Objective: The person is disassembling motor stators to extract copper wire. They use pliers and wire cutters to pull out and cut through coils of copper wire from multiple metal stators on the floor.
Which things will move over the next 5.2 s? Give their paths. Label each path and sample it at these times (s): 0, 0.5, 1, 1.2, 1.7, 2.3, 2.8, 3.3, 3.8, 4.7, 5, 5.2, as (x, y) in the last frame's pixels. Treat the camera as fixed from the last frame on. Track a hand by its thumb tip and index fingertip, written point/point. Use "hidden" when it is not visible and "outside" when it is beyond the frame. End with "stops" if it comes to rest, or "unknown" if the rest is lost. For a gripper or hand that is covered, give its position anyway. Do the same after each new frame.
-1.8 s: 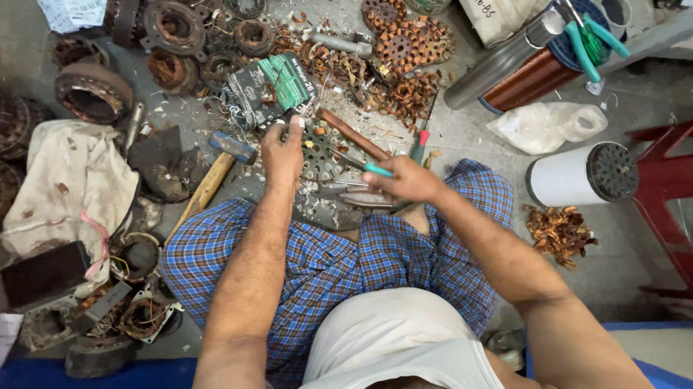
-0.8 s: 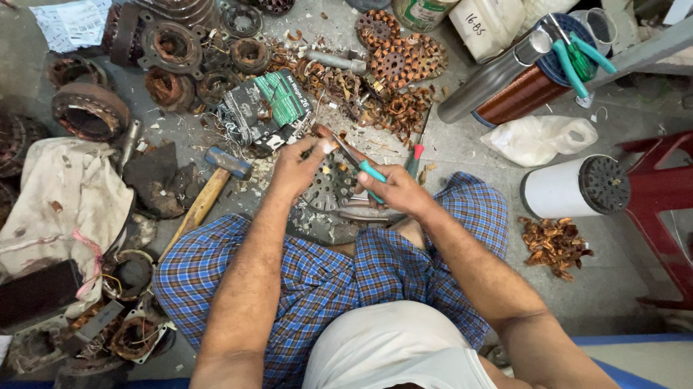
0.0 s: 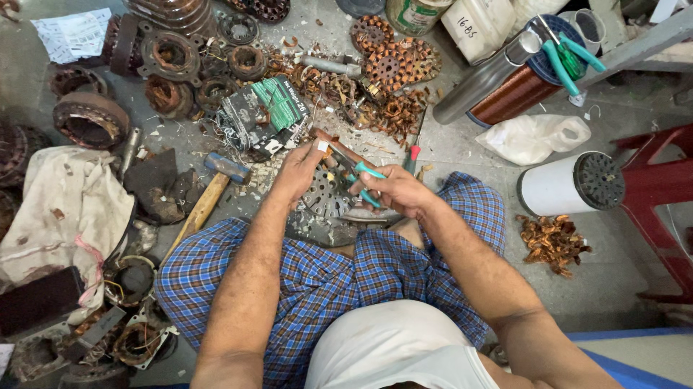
teal-handled long-nose pliers: (358, 173) (363, 176) (392, 140) (429, 122) (399, 153) (375, 185) (376, 203) (406, 144) (405, 150) (357, 195) stops
grey slotted stator disc, mostly stripped: (324, 190) (325, 191) (327, 186) (319, 177) (314, 169) (318, 196) (320, 200) (323, 196) (321, 190) (331, 180) (330, 195) (326, 195)
left hand: (320, 142)/(326, 145) (326, 146)/(329, 167) (310, 141)/(319, 162) (303, 138)/(302, 146) (291, 133)/(284, 149) (315, 140)/(309, 152) (324, 146)/(308, 171) (316, 147)/(307, 173) (317, 144)/(305, 165) (320, 141)/(320, 158) (328, 147)/(313, 173) (327, 149)/(316, 172)
right hand: (363, 174)/(354, 190) (367, 181)/(360, 195) (388, 159)/(380, 165) (421, 135)/(419, 130) (398, 169)/(395, 166) (380, 202)/(391, 207) (381, 213)/(380, 228) (402, 158)/(397, 163) (405, 164)/(401, 164) (357, 209)/(364, 207) (369, 209)/(380, 203) (363, 204)/(357, 217)

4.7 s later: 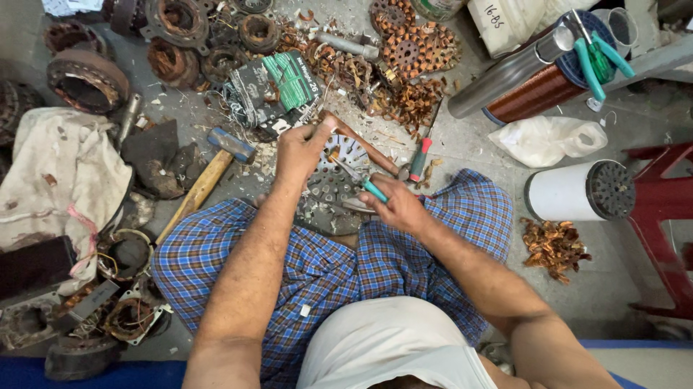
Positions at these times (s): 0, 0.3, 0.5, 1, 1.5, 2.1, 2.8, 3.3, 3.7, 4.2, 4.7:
teal-handled long-nose pliers: (365, 184) (369, 183) (368, 187) (371, 187) (368, 197) (354, 207) (428, 144) (402, 136) stops
grey slotted stator disc, mostly stripped: (338, 165) (336, 181) (331, 181) (336, 181) (338, 181) (318, 172) (294, 147) (307, 164) (307, 179) (307, 172) (225, 250)
left hand: (330, 124)/(327, 142) (336, 131)/(319, 157) (336, 133)/(322, 156) (343, 135)/(324, 158) (348, 140)/(334, 157) (327, 133)/(312, 141) (291, 118)/(281, 127) (307, 139)/(298, 144) (293, 151)/(289, 148) (301, 148)/(281, 152) (224, 262)/(209, 258)
right hand: (362, 197)/(368, 196) (374, 199)/(385, 193) (369, 193)/(361, 206) (370, 201)/(374, 196) (384, 198)/(372, 217) (358, 222)/(372, 216) (429, 157)/(438, 154) (339, 185)/(348, 143) (330, 187)/(332, 158) (337, 169)/(333, 154) (330, 177)/(322, 164)

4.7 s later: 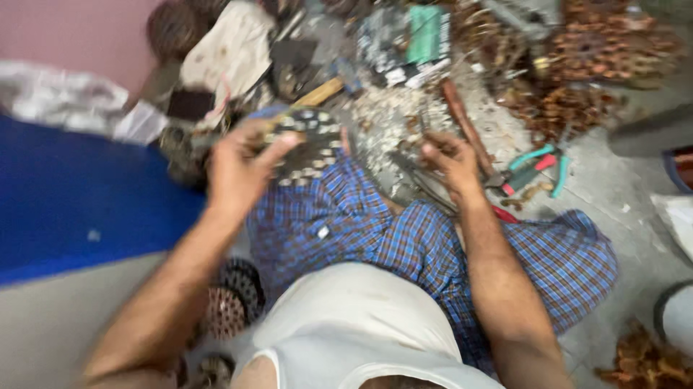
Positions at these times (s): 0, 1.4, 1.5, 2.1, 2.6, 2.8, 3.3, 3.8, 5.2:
grey slotted stator disc, mostly stripped: (302, 146) (230, 268) (230, 268) (230, 268) (230, 268) hidden hidden hidden hidden
copper-wound stator disc with yellowish rim: hidden hidden hidden (150, 14) outside (314, 13) (375, 82) (386, 94) (391, 102)
dark metal wire cutters: (420, 182) (399, 166) (397, 164) (393, 161) (402, 155) (400, 162) (408, 140) (409, 132) (413, 140)
left hand: (290, 141)/(285, 136) (169, 61)/(162, 59) (169, 54)/(164, 58) (149, 18)/(133, 28) (267, 0)/outside (305, 19)/(293, 3) (376, 92)/(374, 67) (382, 107)/(379, 93) (387, 121)/(386, 90)
right hand: (426, 150)/(426, 138) (398, 150)/(403, 140) (396, 149)/(401, 140) (390, 155)/(399, 150) (397, 165)/(410, 159) (422, 177)/(424, 172) (405, 159)/(416, 160) (406, 152)/(418, 163) (398, 147)/(418, 150)

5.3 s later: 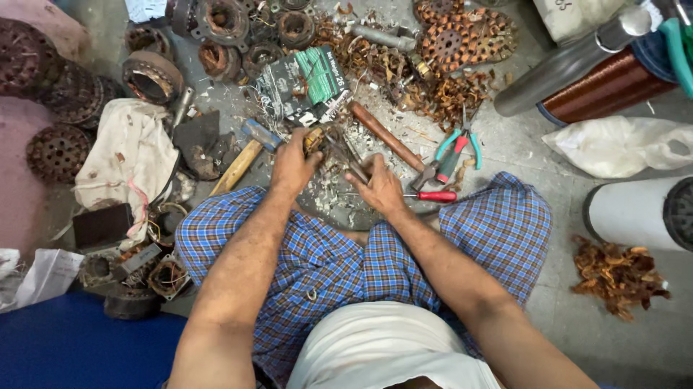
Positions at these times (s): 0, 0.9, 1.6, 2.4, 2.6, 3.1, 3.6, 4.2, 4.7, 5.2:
dark metal wire cutters: (352, 164) (350, 155) (355, 162) (363, 161) (372, 169) (372, 169) (363, 163) (364, 167) (362, 165) (364, 161)
red-handled screwdriver: (418, 196) (418, 196) (418, 196) (418, 196) (410, 207) (463, 157) (452, 138) stops
left hand: (321, 154)/(310, 131) (319, 150)/(308, 135) (324, 157)/(318, 140) (325, 157)/(319, 134) stops
right hand: (348, 175)/(367, 167) (357, 174)/(373, 175) (361, 173)/(365, 173) (370, 179)/(391, 153) (418, 203)/(427, 192) (442, 189)/(449, 175) (365, 181)/(383, 182) (369, 182)/(388, 180) (364, 183)/(376, 177) (365, 172)/(380, 175)

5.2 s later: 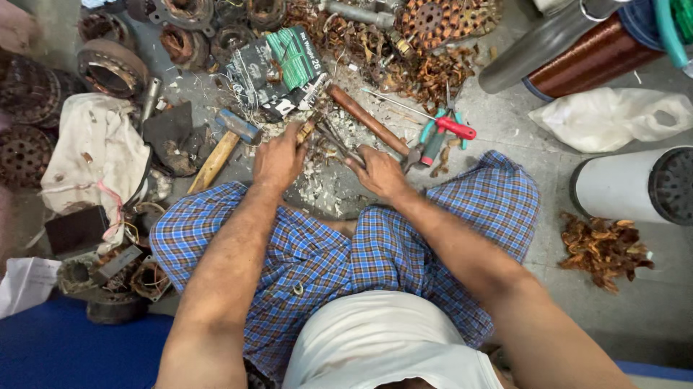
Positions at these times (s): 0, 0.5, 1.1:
right hand: (347, 161)/(362, 163) (355, 170)/(364, 175) (345, 173)/(348, 158)

